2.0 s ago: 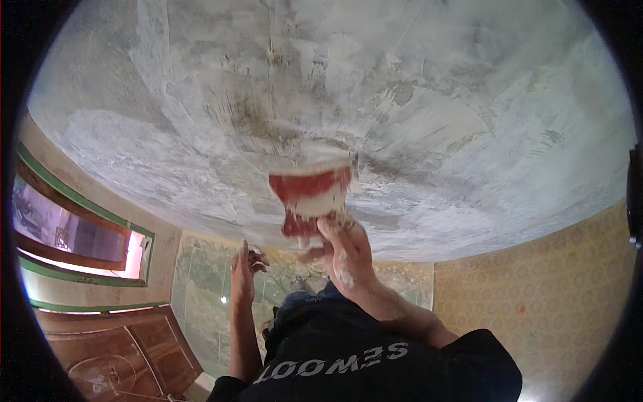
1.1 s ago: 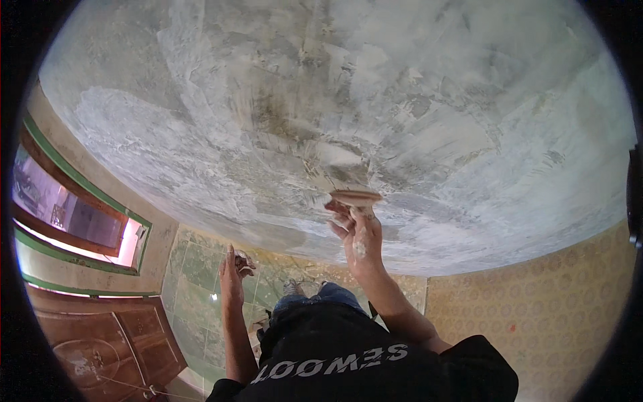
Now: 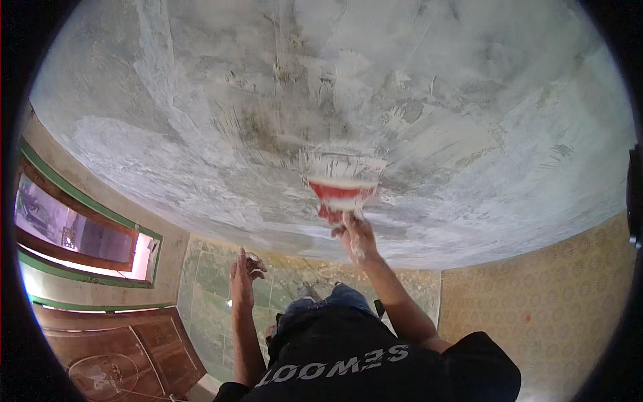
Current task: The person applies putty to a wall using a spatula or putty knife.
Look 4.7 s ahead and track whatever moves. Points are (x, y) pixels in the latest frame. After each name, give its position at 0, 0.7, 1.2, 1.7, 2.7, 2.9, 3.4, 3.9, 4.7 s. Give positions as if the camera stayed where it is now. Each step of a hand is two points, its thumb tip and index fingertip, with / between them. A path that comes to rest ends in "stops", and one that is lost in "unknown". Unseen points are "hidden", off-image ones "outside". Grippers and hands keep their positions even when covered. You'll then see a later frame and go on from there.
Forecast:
red plastic spatula: (342, 196) (343, 222) (363, 211) (349, 231) (322, 205) (326, 241) (354, 157) (342, 219) (336, 193)
left hand: (240, 252)/(253, 262) (241, 241)/(252, 251) (244, 234)/(257, 245) (242, 239)/(253, 251) (230, 253)/(242, 260) (226, 262)/(239, 270) (228, 253)/(241, 261) (226, 259)/(241, 268) (228, 258)/(242, 267)
right hand: (348, 216)/(336, 211) (363, 239)/(348, 235) (380, 236)/(366, 233) (371, 240)/(359, 240) (335, 220)/(325, 221) (330, 244)/(320, 244) (399, 181)/(369, 173) (348, 231)/(340, 230) (358, 197)/(340, 194)

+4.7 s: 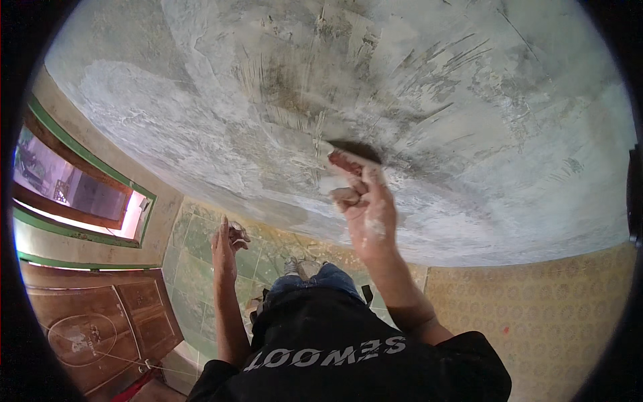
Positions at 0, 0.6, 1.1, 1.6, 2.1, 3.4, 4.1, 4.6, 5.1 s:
red plastic spatula: (351, 163) (354, 184) (358, 197) (517, 125) (345, 199) (322, 199) (317, 198) (349, 218) (378, 284)
left hand: (224, 220)/(237, 231) (228, 219)/(241, 231) (232, 217)/(245, 230) (234, 210)/(248, 223) (229, 219)/(241, 230) (206, 253)/(221, 260) (214, 312)/(228, 315) (236, 278)/(244, 284) (264, 323)/(268, 324)
right hand: (373, 170)/(354, 166) (357, 197)/(345, 193) (365, 199)/(352, 196) (531, 176)/(497, 147) (350, 217)/(338, 212) (328, 215)/(324, 223) (324, 217)/(319, 218) (353, 233)/(350, 227) (387, 297)/(385, 285)

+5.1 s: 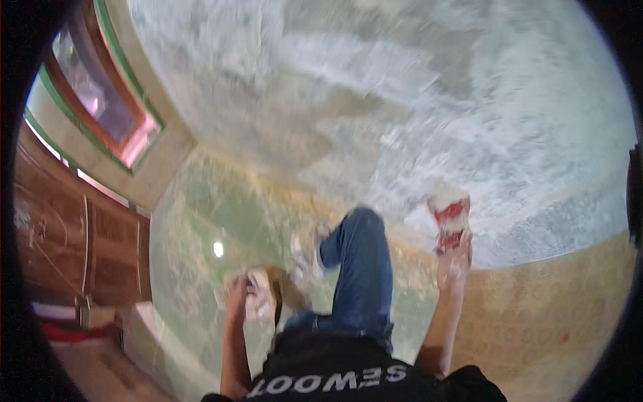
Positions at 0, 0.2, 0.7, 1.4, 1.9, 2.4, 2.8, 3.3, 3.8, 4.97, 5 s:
red plastic spatula: (451, 217) (458, 236) (447, 248) (352, 259) (326, 286) (267, 341) (250, 334) (257, 310) (274, 299) (284, 291) (283, 292)
metal putty knife with dark handle: hidden hidden hidden hidden (265, 289) (265, 289) (270, 284) (281, 294) (292, 299) (292, 281) (294, 281)
left hand: (244, 272)/(250, 280) (259, 280)/(264, 289) (280, 311)/(279, 309) (318, 299)/(324, 297) (340, 296)/(341, 296) (270, 348)/(276, 346) (256, 342)/(258, 342) (259, 320)/(265, 320) (277, 308)/(281, 308) (288, 301)/(289, 302) (287, 301)/(288, 303)
right hand: (468, 236)/(459, 223) (471, 257)/(462, 241) (466, 265)/(460, 252) (375, 270)/(366, 259) (350, 291)/(345, 290) (269, 298)/(267, 285) (271, 285)/(274, 280) (292, 297)/(288, 289) (303, 304)/(301, 297) (305, 290)/(302, 283) (306, 288)/(303, 280)

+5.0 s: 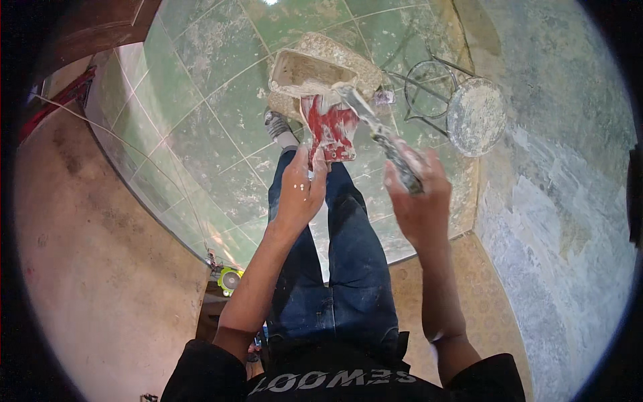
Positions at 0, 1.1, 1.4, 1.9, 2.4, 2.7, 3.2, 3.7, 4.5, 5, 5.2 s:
red plastic spatula: (330, 126) (312, 127) (313, 126) (331, 157) (325, 169) (305, 186) (306, 127) (303, 109) (323, 128) (313, 140) (324, 131)
metal putty knife with dark handle: (382, 136) (394, 147) (400, 150) (378, 140) (390, 169) (370, 189) (404, 150) (378, 169) (409, 139) (391, 147) (396, 158)
left hand: (322, 154)/(321, 154) (300, 155)/(305, 149) (293, 154)/(297, 144) (301, 168)/(303, 159) (284, 169)/(291, 164) (251, 175)/(267, 156) (254, 141)/(268, 133) (303, 146)/(309, 150) (297, 158)/(306, 147) (287, 169)/(294, 156) (289, 166)/(293, 153)
right hand: (393, 174)/(400, 153) (406, 184)/(416, 164) (415, 184)/(422, 164) (400, 176)/(404, 153) (426, 176)/(412, 170) (405, 189)/(392, 180) (433, 172)/(422, 163) (389, 207)/(398, 185) (433, 179)/(435, 150) (418, 183)/(422, 159) (427, 185)/(422, 157)

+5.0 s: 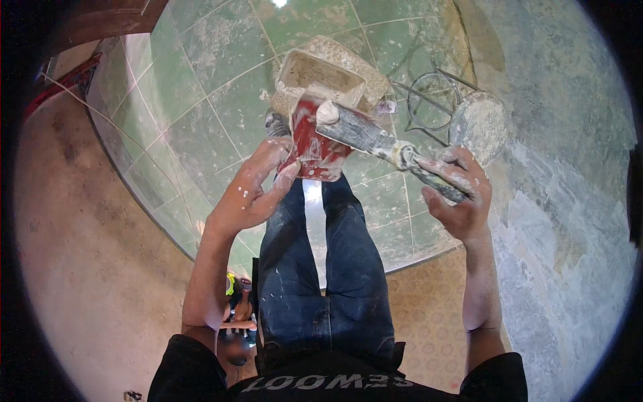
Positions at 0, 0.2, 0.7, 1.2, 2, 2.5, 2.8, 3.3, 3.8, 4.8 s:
red plastic spatula: (321, 141) (333, 133) (320, 148) (226, 124) hidden hidden hidden hidden hidden hidden
metal putty knife with dark handle: (400, 154) (405, 165) (437, 139) (372, 101) (291, 54) hidden hidden hidden hidden hidden
left hand: (293, 169)/(300, 156) (295, 166)/(299, 153) (284, 173)/(288, 168) (208, 157)/(217, 150) (55, 100)/(68, 99) unknown
right hand: (424, 191)/(430, 167) (435, 193)/(430, 165) (466, 126)/(458, 129) (382, 108)/(387, 106) (292, 103)/(296, 96) unknown

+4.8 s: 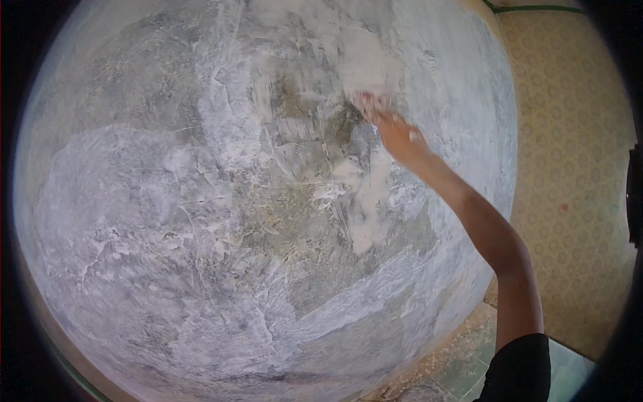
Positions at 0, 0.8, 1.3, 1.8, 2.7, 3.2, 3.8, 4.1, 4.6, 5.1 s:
red plastic spatula: (370, 103) (391, 46) (410, 63) (423, 85) (405, 163) (389, 69) (381, 41) (372, 139) (385, 125) (392, 67)
left hand: outside (278, 371)/(276, 366) (294, 371)/(291, 363) (302, 361)/(304, 359) (329, 353)/(330, 353) (330, 351)/(323, 345) (316, 356)/(308, 351) (299, 376)/(293, 372) (328, 365)/(330, 365) (328, 360)/(329, 362)
right hand: (392, 113)/(377, 97) (412, 61)/(402, 48) (427, 77)/(417, 59) (438, 103)/(429, 88) (418, 180)/(407, 163) (408, 79)/(397, 68) (397, 56)/(385, 44) (407, 154)/(396, 144) (407, 140)/(388, 125) (407, 81)/(393, 66)

